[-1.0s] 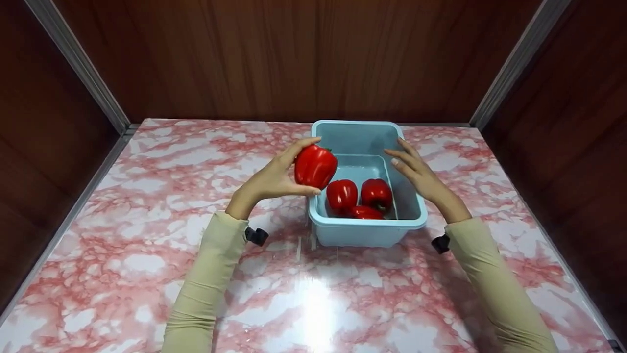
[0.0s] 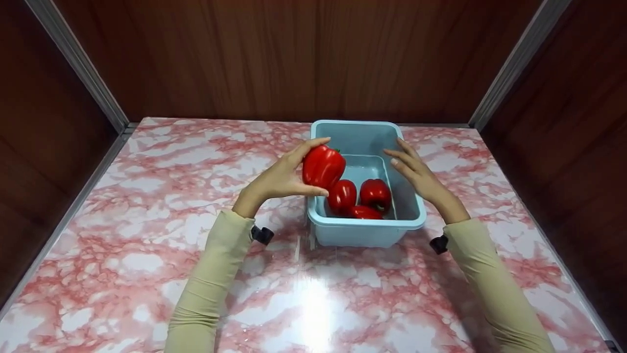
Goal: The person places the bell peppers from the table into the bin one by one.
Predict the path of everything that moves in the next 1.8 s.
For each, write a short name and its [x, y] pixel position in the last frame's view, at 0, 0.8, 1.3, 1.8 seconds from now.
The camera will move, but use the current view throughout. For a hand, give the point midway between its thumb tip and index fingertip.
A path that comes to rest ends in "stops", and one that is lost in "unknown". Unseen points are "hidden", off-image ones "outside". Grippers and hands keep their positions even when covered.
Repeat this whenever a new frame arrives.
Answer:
red bell pepper: [323, 168] [332, 170] [337, 173] [334, 212]
left hand: [333, 164] [342, 166] [347, 170] [344, 164]

